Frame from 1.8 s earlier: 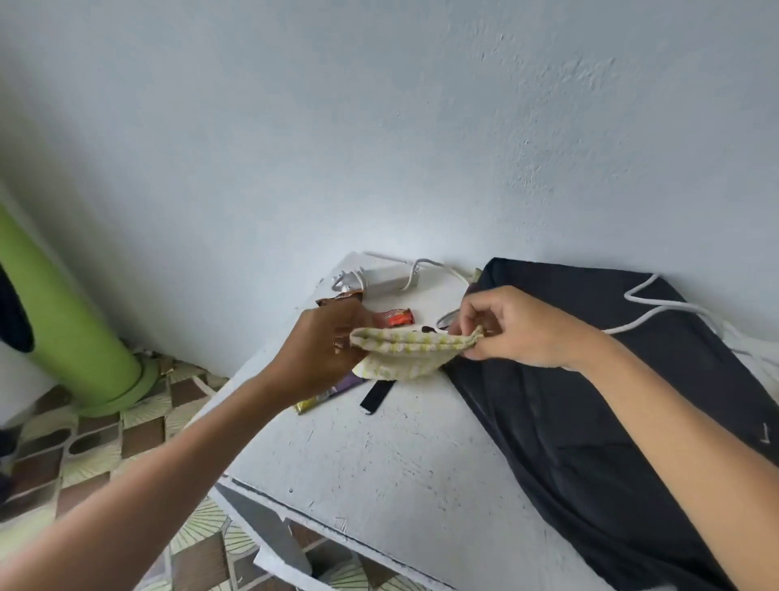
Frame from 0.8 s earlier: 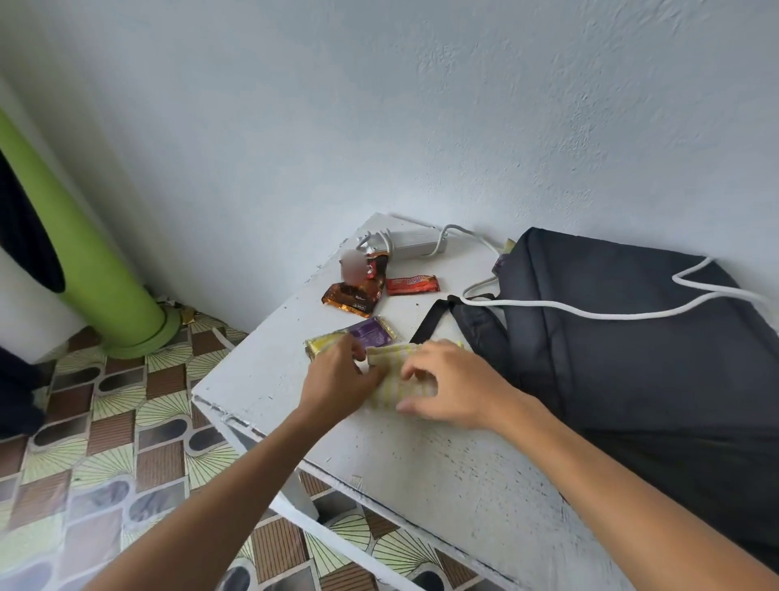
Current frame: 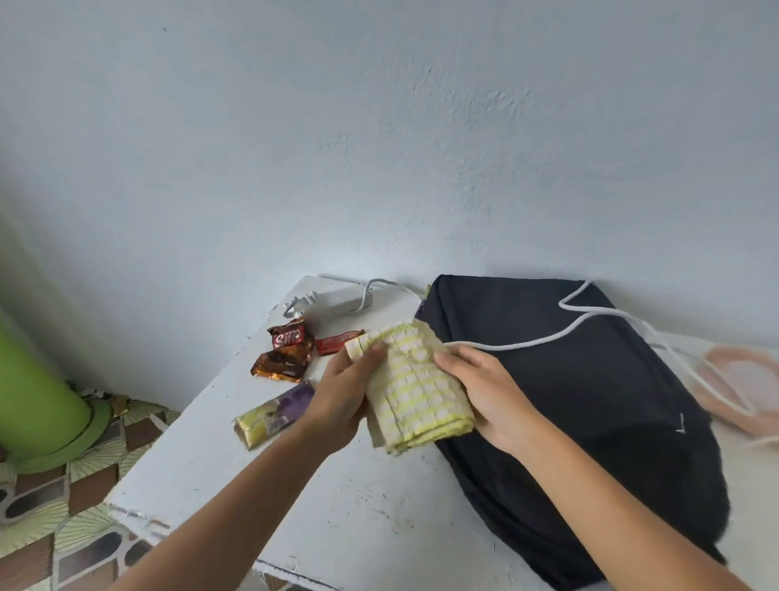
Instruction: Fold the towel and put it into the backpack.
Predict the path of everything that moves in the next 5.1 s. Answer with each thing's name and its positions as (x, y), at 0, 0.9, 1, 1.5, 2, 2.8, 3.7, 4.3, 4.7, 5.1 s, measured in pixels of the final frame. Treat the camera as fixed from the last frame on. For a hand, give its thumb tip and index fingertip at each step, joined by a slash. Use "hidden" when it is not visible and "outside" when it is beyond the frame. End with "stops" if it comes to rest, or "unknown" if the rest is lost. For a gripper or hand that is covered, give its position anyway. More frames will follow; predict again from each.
yellow checked towel: (411, 388) (736, 381) (736, 392) (688, 445) (641, 333) (597, 380) (588, 310) (591, 363) (554, 321) (552, 313)
black backpack: (578, 408) (578, 408) (565, 418) (572, 423) (587, 392) (603, 360) (597, 353) (611, 354) (624, 351) (624, 349)
left hand: (384, 345)/(391, 343) (648, 564)/(613, 505) (631, 545)/(609, 512) (632, 262)/(634, 269) (702, 159)/(692, 162) (710, 143)/(707, 146) (689, 140)/(687, 143) (696, 143)/(697, 146) (727, 153)/(719, 159) (719, 151)/(714, 157)
right hand: (433, 351)/(421, 359) outside/(743, 349) (770, 393)/(745, 365) (704, 434)/(688, 407) (677, 356)/(656, 358) (560, 325)/(557, 338) (616, 315)/(599, 305) (565, 321)/(558, 331) (568, 313)/(556, 311) (553, 313)/(555, 325)

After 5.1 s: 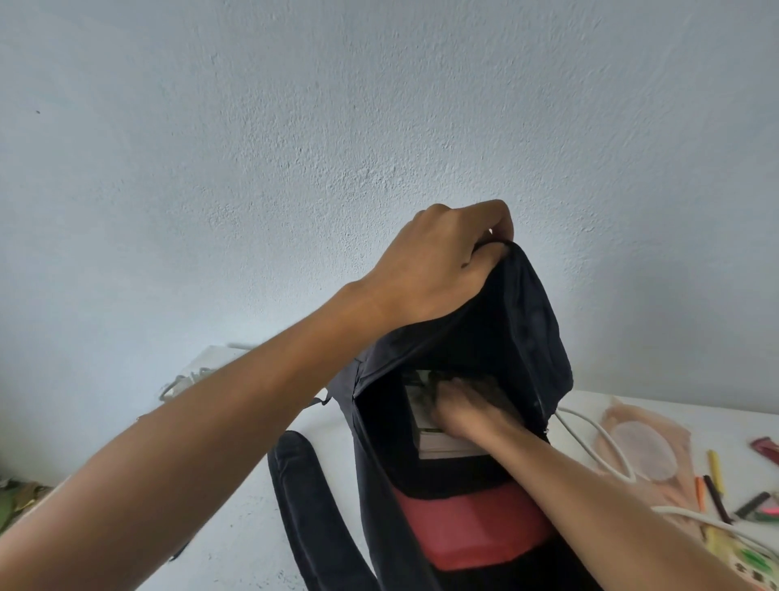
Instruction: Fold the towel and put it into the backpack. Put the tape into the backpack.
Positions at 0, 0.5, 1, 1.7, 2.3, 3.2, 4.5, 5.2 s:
black backpack: (456, 439) (448, 443) (449, 489) (447, 544) (447, 516) (463, 495) (463, 519) (472, 483)
roll of clear tape: outside outside outside outside outside outside (442, 570) hidden
left hand: (492, 242)/(494, 247) (485, 250)/(486, 255) (475, 289)/(479, 296) (474, 501)/(451, 507) outside (722, 539)/(732, 535) (431, 314)/(433, 326) (478, 305)/(482, 321)
right hand: (425, 386)/(436, 396) (424, 387)/(431, 386) (389, 474)/(377, 437) (526, 539)/(497, 489) (611, 564)/(593, 550) outside (457, 549)/(450, 551) (383, 407)/(376, 403)

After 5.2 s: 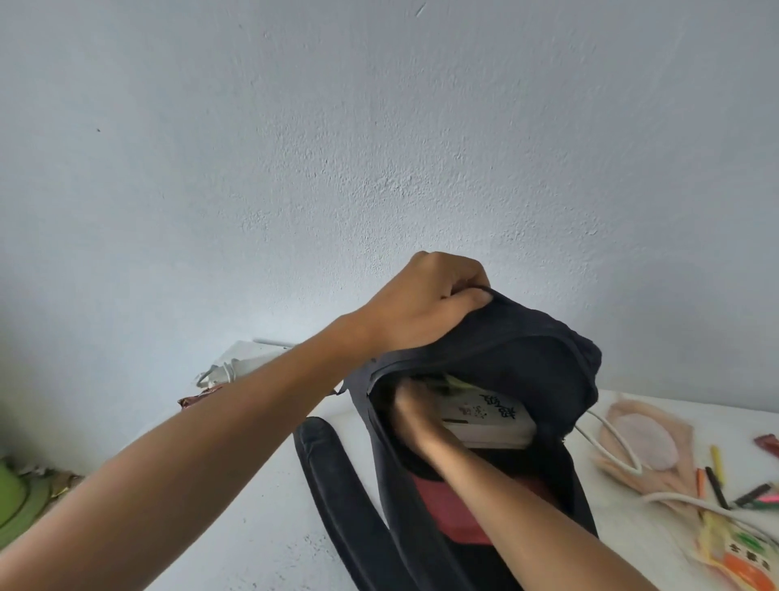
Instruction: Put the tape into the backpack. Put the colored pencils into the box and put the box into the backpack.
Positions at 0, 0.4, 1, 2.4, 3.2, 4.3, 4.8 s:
black backpack: (475, 445) (474, 412) (453, 444) (450, 501) (537, 458) stops
red colored pencil box: outside outside outside outside outside (760, 551) (678, 535)
left hand: (481, 292)/(484, 306) (481, 300)/(484, 314) (447, 319)/(453, 333) (479, 585)/outside outside outside (699, 518)/(688, 505)

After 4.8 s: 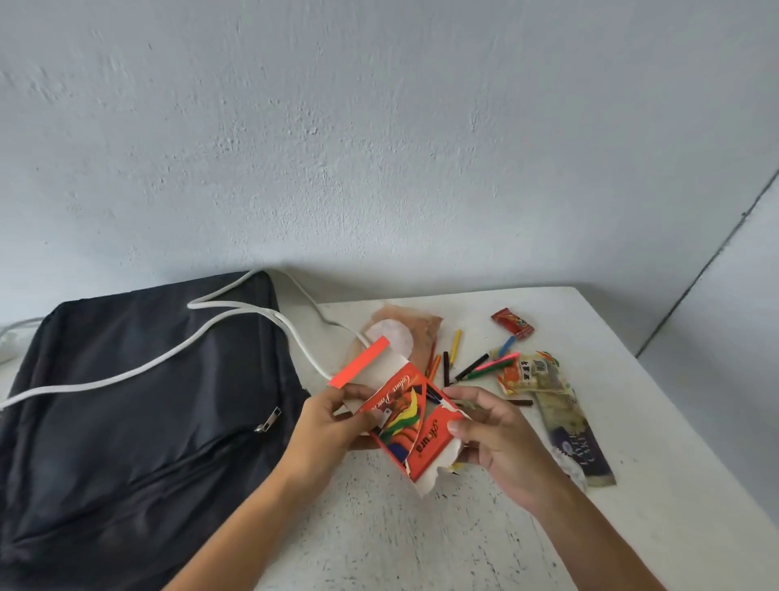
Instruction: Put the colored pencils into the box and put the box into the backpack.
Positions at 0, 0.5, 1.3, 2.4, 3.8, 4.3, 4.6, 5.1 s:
red colored pencil box: (408, 420) (418, 429) (394, 442) (379, 428) (402, 405) (407, 463) (406, 462) (386, 441)
dark blue pencil: hidden hidden hidden (468, 422) outside outside outside (415, 402)
left hand: (380, 413)/(377, 402) (402, 417)/(398, 400) (419, 404)/(409, 408) (383, 378)/(383, 386) (382, 372)/(399, 358) (393, 419)/(405, 412) (390, 426)/(401, 406) (383, 412)/(394, 384)
right hand: (447, 430)/(441, 399) (455, 411)/(450, 393) (453, 422)/(434, 408) (492, 434)/(494, 427) outside/(460, 556) outside/(448, 588) (416, 574)/(423, 574) (428, 391)/(421, 387)

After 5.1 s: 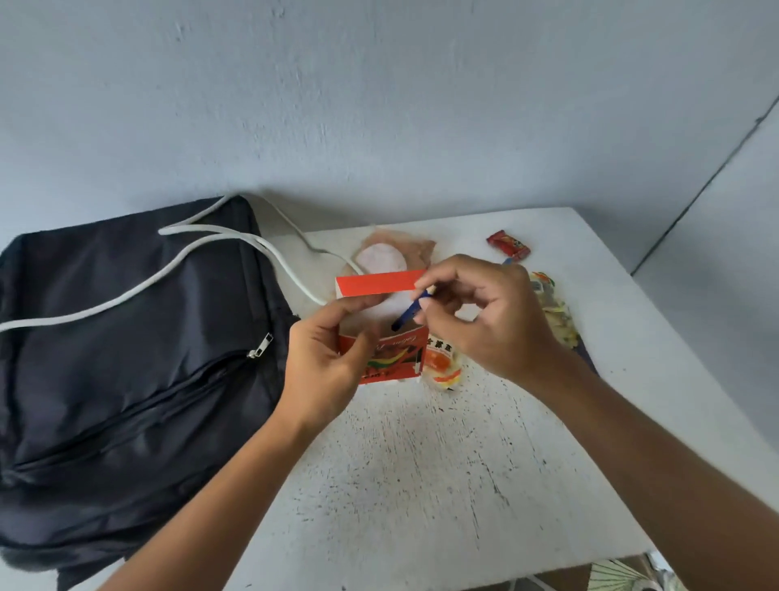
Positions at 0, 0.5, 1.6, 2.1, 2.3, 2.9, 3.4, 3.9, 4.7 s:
red colored pencil box: (383, 335) (380, 200) (390, 203) (381, 207) (374, 204) (365, 190) (381, 177) (384, 182) (365, 191)
dark blue pencil: (411, 311) (398, 227) hidden hidden hidden hidden hidden hidden hidden
dark brown pencil: (441, 282) (441, 282) (441, 282) (433, 271) (427, 214) (409, 188) (389, 199) (395, 195) hidden
left hand: (378, 323)/(389, 294) (368, 227)/(387, 183) (381, 225)/(397, 186) (372, 230)/(381, 192) (364, 233)/(381, 188) (359, 214)/(361, 175) (373, 207)/(388, 154) (379, 210)/(387, 177) (360, 217)/(362, 173)
right hand: (424, 300)/(418, 295) (424, 211)/(417, 204) (469, 241)/(457, 241) (434, 273)/(443, 277) (429, 232)/(435, 236) (411, 202)/(410, 203) (397, 201)/(404, 196) (406, 202)/(404, 197) (443, 262)/(426, 260)

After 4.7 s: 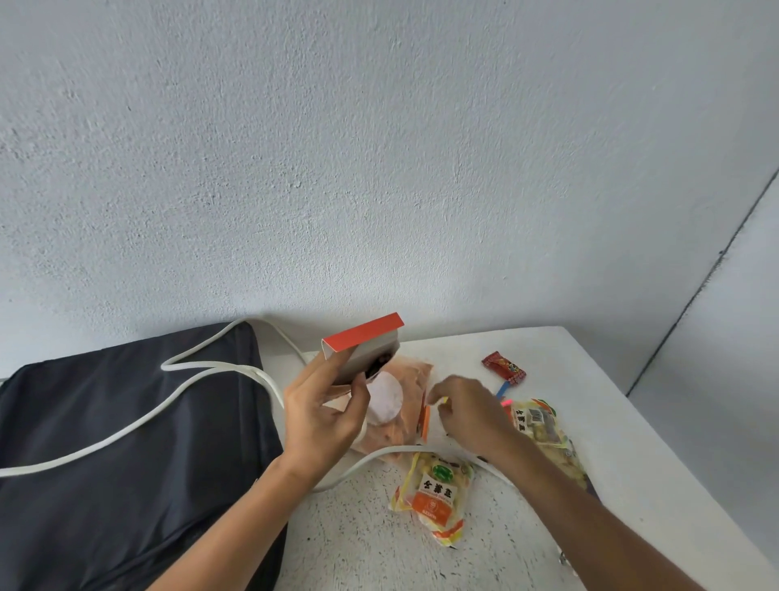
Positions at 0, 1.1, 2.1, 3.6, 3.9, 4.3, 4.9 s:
red colored pencil box: (364, 347) (363, 345) (378, 337) (374, 345) (366, 342) (372, 345) (367, 347)
orange pencil: (426, 422) (434, 367) (414, 352) hidden hidden hidden hidden
red pencil: (421, 416) (421, 416) (421, 416) (421, 416) (421, 416) (421, 434) (426, 416)
left hand: (359, 371)/(362, 332) (360, 366)/(363, 330) (372, 369)/(383, 339) (371, 372)/(388, 337) (363, 371)/(375, 337) (369, 370)/(384, 337) (361, 372)/(364, 335)
right hand: (441, 399)/(424, 395) (426, 344)/(421, 332) (414, 355)/(398, 341) (439, 422)/(425, 407) (436, 414)/(416, 404) (430, 426)/(428, 425) (447, 436)/(426, 411)

